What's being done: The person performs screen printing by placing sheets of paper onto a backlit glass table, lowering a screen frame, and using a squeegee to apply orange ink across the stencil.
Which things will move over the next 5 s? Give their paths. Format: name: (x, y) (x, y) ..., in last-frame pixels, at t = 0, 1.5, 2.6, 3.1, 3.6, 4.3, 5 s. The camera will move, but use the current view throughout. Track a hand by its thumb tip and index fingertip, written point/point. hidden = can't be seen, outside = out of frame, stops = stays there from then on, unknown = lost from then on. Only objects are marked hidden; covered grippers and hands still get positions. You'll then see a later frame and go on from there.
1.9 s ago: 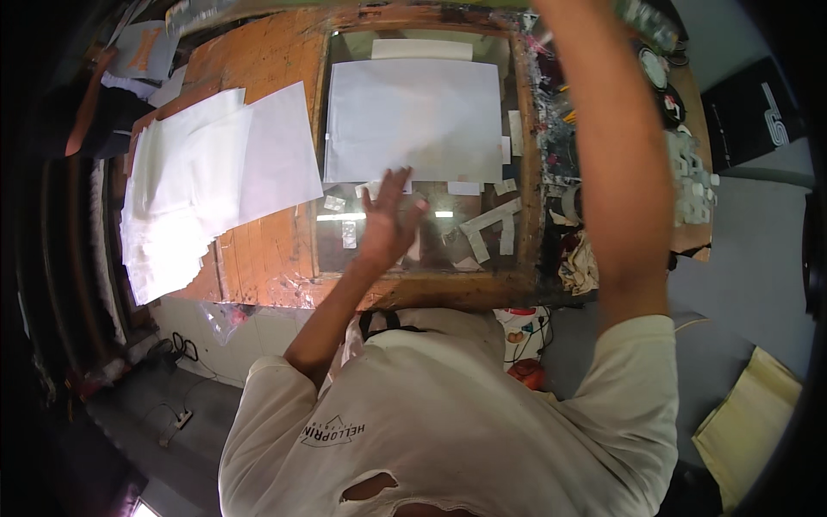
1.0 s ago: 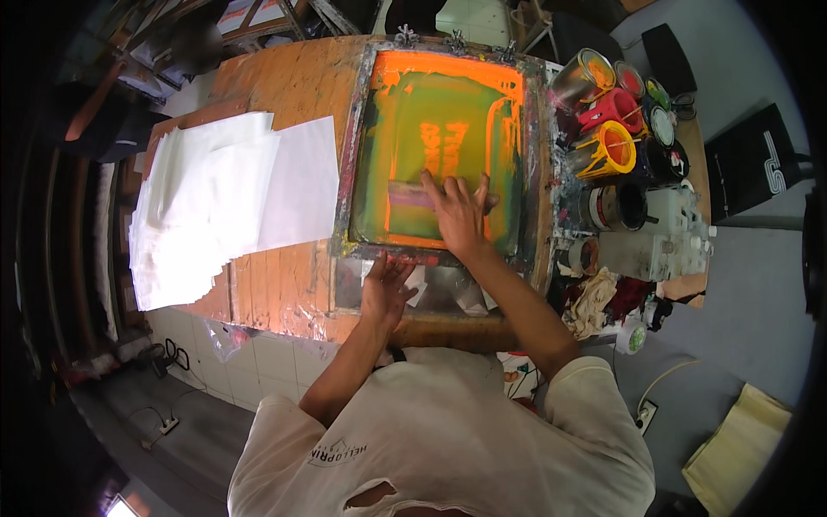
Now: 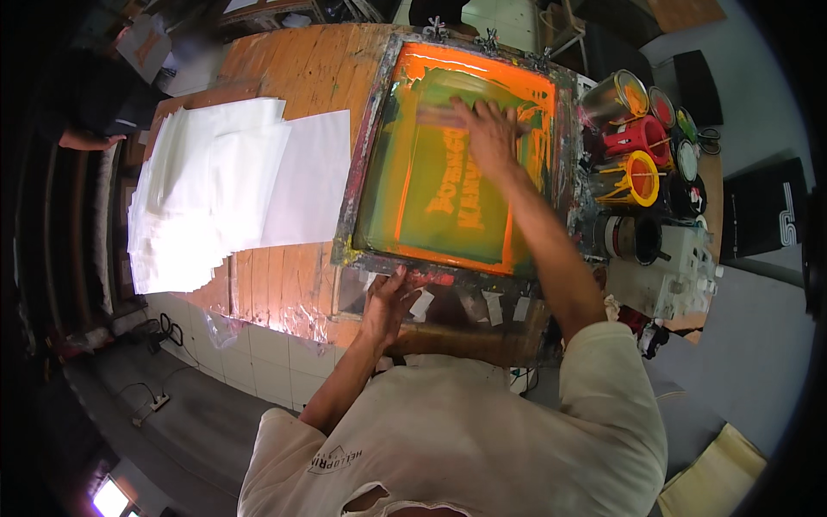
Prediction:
screen printing frame with green mesh: (461, 162) (580, 64) (485, 67) (452, 36) (463, 35) (471, 38) (486, 42)
white sheet: hidden (359, 149) (210, 36) stops
white sheet: (308, 180) (308, 180) (428, 163) (454, 176) stops
left hand: (396, 268)/(405, 275) (265, 157)/(255, 158) (481, 233)/(479, 196) (496, 265)/(498, 225) (515, 276)/(519, 233) (525, 277)/(529, 235) unknown
right hand: (478, 129)/(454, 97) outside outside/(549, 1) outside/(550, 13) (535, 9)/(553, 20) (549, 15)/(554, 16) (559, 12)/(555, 7)

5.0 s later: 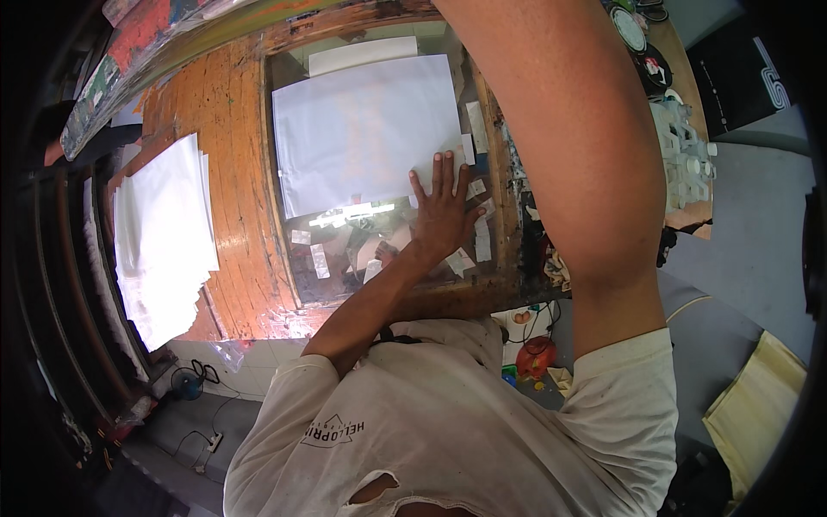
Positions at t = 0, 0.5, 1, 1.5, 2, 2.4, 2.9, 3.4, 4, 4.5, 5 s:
screen printing frame with green mesh: (200, 32) (249, 69) (291, 104) (326, 133) (358, 119) (359, 116) (362, 119) (351, 120) (285, 96) (230, 8) (253, 0)
wooden squeegee: hidden hidden hidden (341, 188) (376, 199) (359, 88) (391, 13) (371, 143) (265, 80) outside outside
white sheet: (365, 136) (363, 136) (362, 137) hidden hidden hidden hidden hidden (297, 212) (344, 134) (151, 160)

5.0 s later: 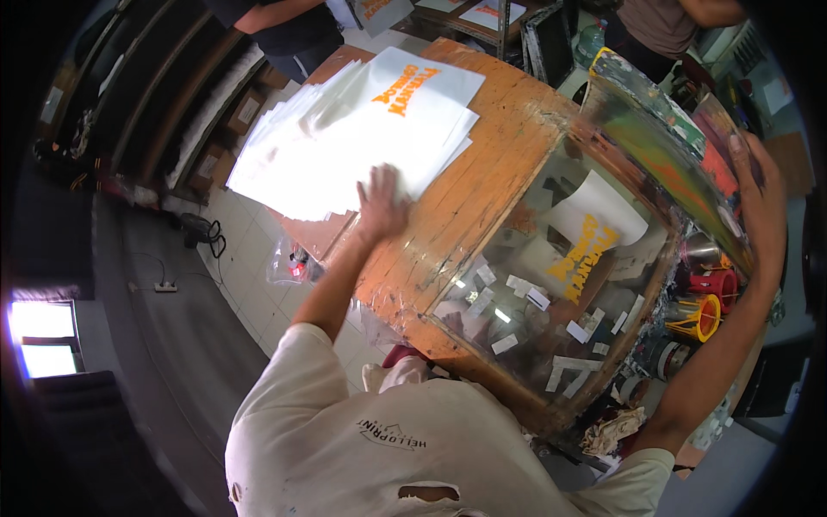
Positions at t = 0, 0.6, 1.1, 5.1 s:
white sheet: (394, 158) (434, 192) (501, 209) (572, 254)
left hand: (395, 195)/(379, 171) (466, 248)/(461, 230) (540, 272)/(542, 241) (552, 343)/(566, 313)
right hand: (730, 133)/(734, 127) (724, 143)/(728, 136) (726, 143)/(729, 171) unknown

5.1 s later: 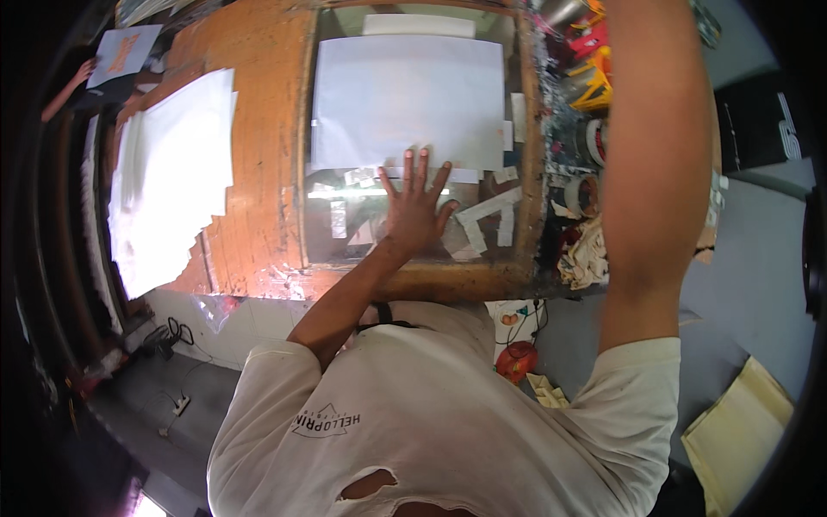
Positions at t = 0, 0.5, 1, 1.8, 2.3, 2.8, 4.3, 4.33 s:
screen printing frame with green mesh: hidden outside (406, 82) (411, 80) (406, 84) (395, 70) outside outside
wooden squeegee: hidden hidden (417, 156) (419, 14) (417, 12) (412, 165) outside hidden
white sheet: (408, 103) (191, 102) stops
left hand: (454, 202)/(446, 163) (449, 194)/(421, 137) (352, 198)/(369, 202) (352, 202)/(367, 215) (355, 207)/(367, 216) (345, 194)/(358, 198) (249, 190)/(226, 184) (254, 190)/(230, 184)

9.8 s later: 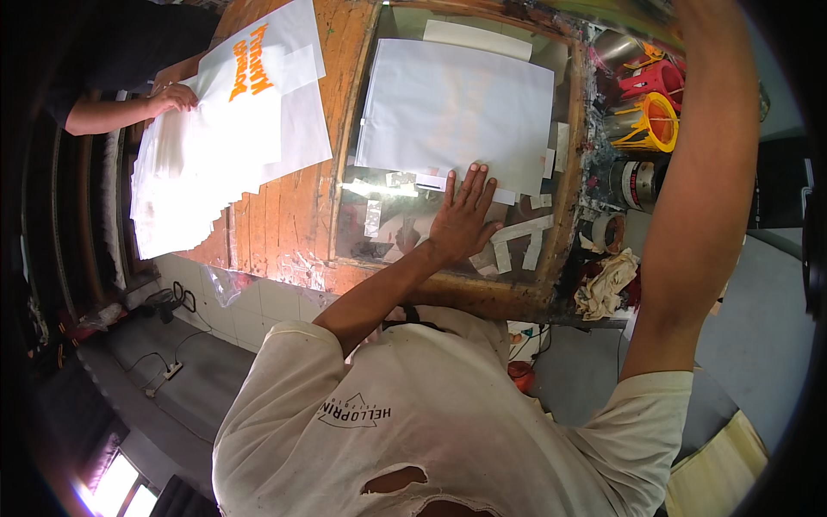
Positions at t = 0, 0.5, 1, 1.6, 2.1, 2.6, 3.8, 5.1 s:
screen printing frame with green mesh: hidden hidden hidden (490, 57) (460, 97) (462, 94) (456, 91) outside
wooden squeegee: hidden hidden hidden (474, 54) (457, 180) (470, 69) (466, 183) hidden
white sheet: (455, 114) (454, 116) (452, 114) (452, 162) hidden hidden hidden (220, 105)
left hand: (502, 224)/(492, 180) (495, 203)/(496, 163) (494, 203)/(494, 163) (421, 188)/(410, 136) (393, 199)/(404, 209) (389, 200)/(413, 211) (392, 197)/(408, 203) (275, 133)/(256, 128)

